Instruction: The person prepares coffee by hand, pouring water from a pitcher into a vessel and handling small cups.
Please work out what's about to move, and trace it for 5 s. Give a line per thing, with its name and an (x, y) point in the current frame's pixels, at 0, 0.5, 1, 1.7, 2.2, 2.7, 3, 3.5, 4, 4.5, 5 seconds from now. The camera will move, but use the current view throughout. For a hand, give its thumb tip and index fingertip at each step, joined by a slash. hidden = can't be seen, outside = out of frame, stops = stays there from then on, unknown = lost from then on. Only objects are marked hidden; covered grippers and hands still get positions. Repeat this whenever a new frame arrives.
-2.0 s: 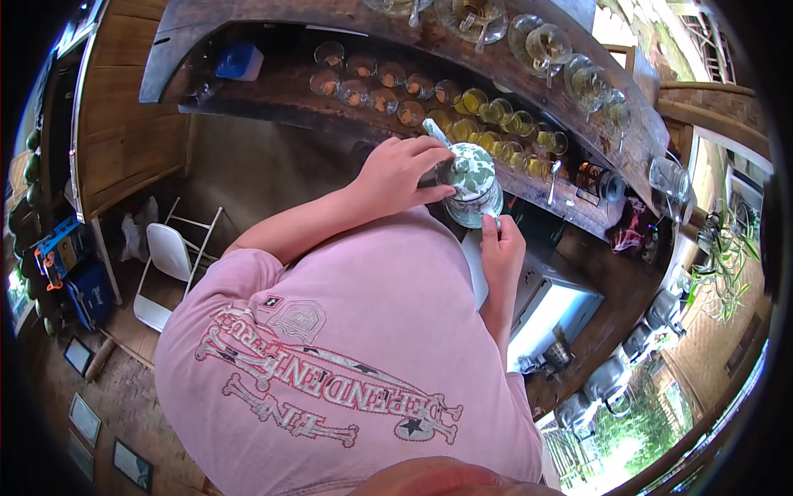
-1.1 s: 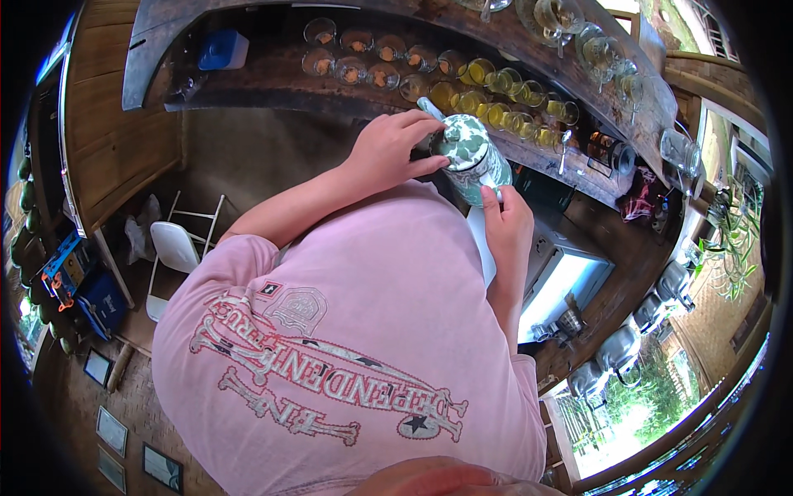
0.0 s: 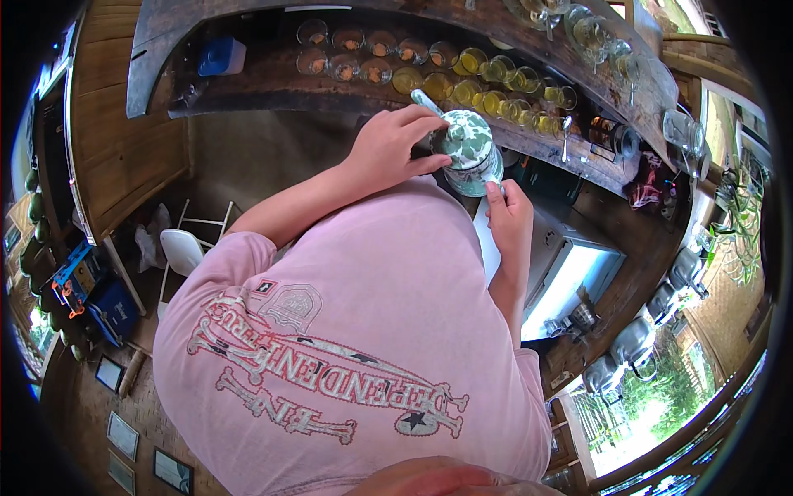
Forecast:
green and white mottled enamel teapot: (468, 150) (522, 184) (588, 239) (647, 189) (635, 170) stops
small metal spoon: (565, 138) (565, 138) (565, 138) (565, 138) (565, 138) (565, 138) (565, 138) (563, 134) (583, 153) (429, 91) (408, 81)
left hand: (445, 157)/(443, 121) (480, 175)/(494, 145) (558, 220)/(569, 199) (638, 173)/(646, 162) (629, 174)/(638, 161) (516, 169)/(515, 154) (482, 161)/(476, 147) (402, 103)/(396, 90) (389, 91)/(390, 75) (385, 99)/(384, 76) (386, 98)/(382, 75)
right hand: (487, 177)/(491, 194) (500, 197)/(495, 211) (548, 233)/(538, 240) (618, 174)/(609, 179) (606, 178)/(606, 175) (541, 135)/(549, 128) (544, 128)/(547, 123) (550, 134)/(556, 131) (567, 147)/(573, 149) (452, 97)/(451, 91) (412, 78)/(417, 79)

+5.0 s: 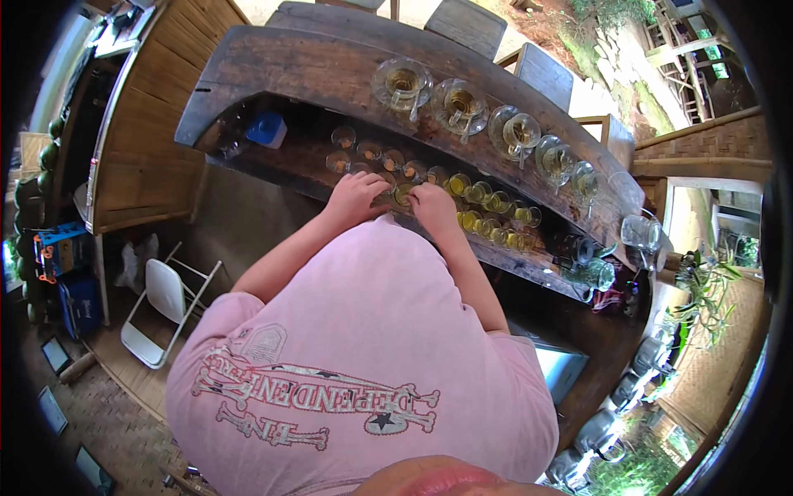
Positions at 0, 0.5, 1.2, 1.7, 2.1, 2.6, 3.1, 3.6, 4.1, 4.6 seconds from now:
right hand: (410, 192)/(413, 194) (395, 194)/(398, 192) (395, 190)/(401, 190) (409, 186)/(412, 186) (404, 191)/(407, 192) (411, 186)/(411, 186) stops

